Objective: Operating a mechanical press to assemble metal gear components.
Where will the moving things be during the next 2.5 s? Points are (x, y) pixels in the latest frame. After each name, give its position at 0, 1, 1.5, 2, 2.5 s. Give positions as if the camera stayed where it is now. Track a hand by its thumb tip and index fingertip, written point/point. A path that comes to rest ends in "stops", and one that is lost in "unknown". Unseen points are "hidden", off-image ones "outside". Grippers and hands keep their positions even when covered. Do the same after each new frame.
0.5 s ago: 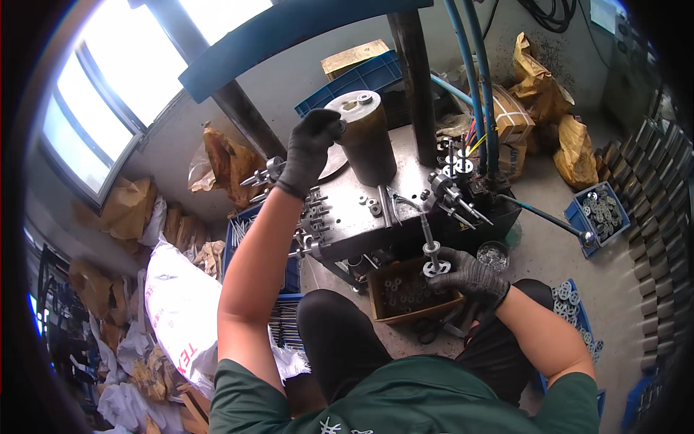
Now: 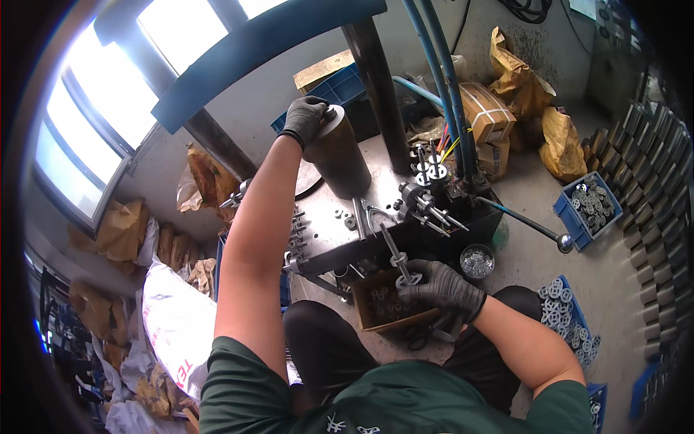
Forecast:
metal shaft with gear disc: (400, 264) (355, 192) (304, 89) (312, 88) (320, 87)
left hand: (325, 107)/(329, 105) (362, 208)/(366, 189) (321, 93)/(319, 88) (324, 96)/(322, 89) (333, 95)/(326, 85)
right hand: (399, 297)/(398, 277) (402, 272)/(404, 236) (401, 296)/(390, 277) (421, 323)/(410, 305) (531, 248)/(523, 223)

